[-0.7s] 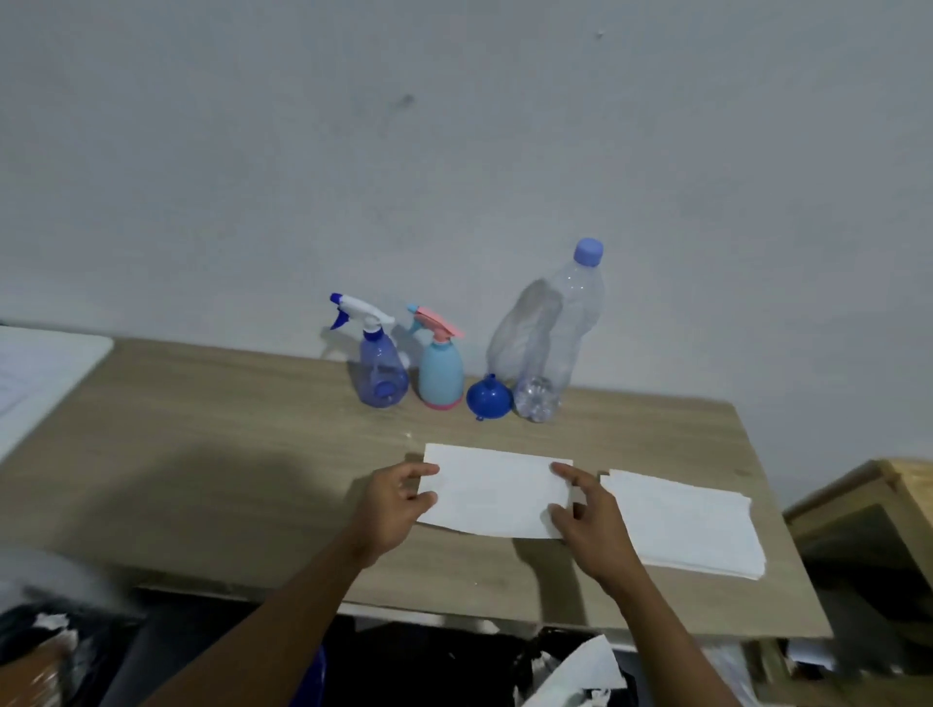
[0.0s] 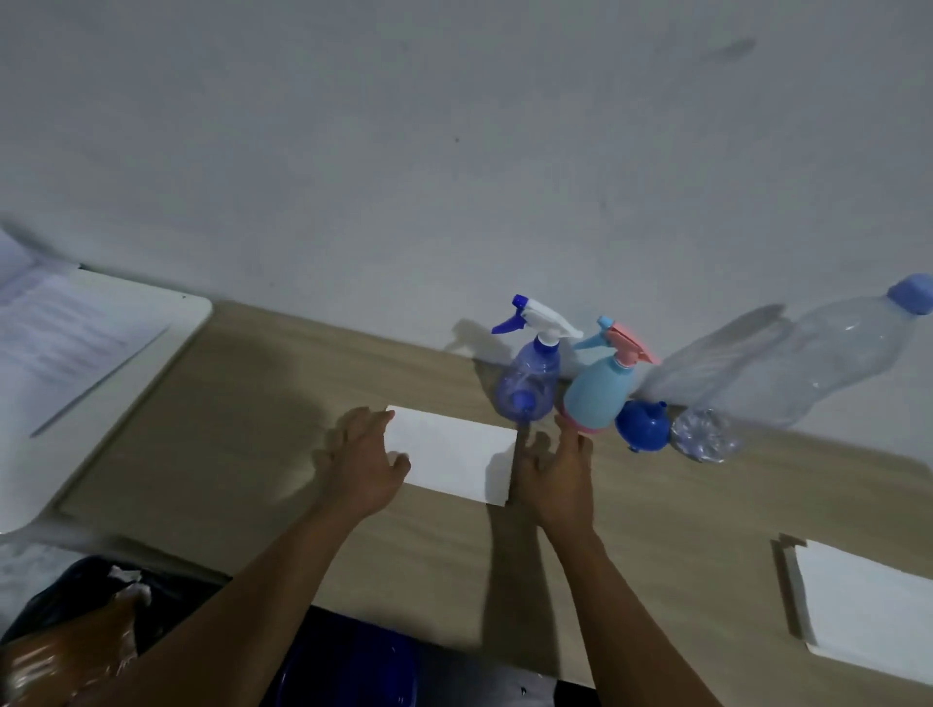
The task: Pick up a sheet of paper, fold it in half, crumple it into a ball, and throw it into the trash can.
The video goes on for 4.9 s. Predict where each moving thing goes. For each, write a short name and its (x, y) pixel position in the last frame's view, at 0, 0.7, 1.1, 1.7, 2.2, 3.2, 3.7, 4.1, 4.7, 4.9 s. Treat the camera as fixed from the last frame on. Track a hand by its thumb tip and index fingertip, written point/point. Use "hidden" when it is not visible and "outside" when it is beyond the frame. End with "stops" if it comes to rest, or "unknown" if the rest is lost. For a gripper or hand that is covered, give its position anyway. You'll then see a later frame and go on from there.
white paper sheet: (450, 455) (423, 437) (469, 466) (568, 470) (643, 490) (719, 629) (646, 657) (539, 606) (540, 524) (545, 499)
left hand: (402, 455)/(390, 413) (410, 446)/(402, 412) (458, 477)/(445, 435) (561, 481)/(545, 437) (639, 503)/(619, 454) (703, 641)/(693, 577) (638, 673)/(613, 600) (527, 623)/(517, 561) (531, 534)/(521, 482) (536, 510)/(526, 461)
right hand: (526, 445)/(542, 421) (428, 445)/(455, 410) (476, 472)/(497, 432) (574, 481)/(594, 442) (652, 502)/(667, 465) (726, 647)/(754, 605) (655, 677)/(681, 624) (541, 628)/(572, 592) (543, 535)/(573, 494) (548, 509)/(578, 471)

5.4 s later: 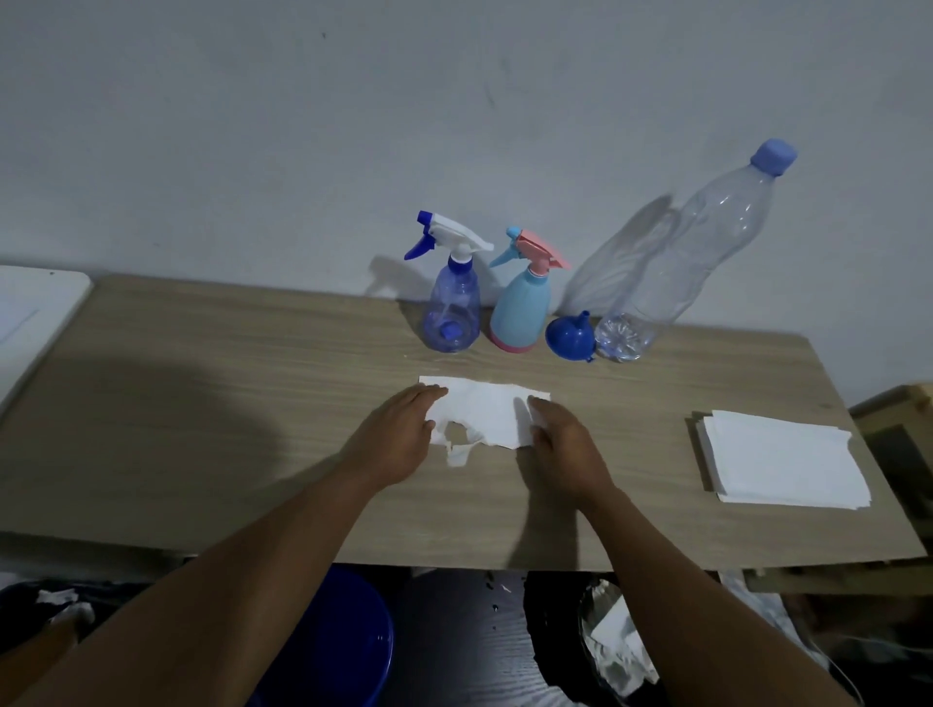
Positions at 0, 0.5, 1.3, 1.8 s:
white paper sheet: (487, 413) (496, 445) (720, 661) (695, 662)
left hand: (426, 422)/(439, 387) (432, 434)/(442, 408) (658, 671)/(672, 670) (675, 696)/(649, 653)
right hand: (536, 431)/(530, 401) (551, 448)/(546, 423) (785, 666)/(782, 661) (751, 693)/(731, 656)

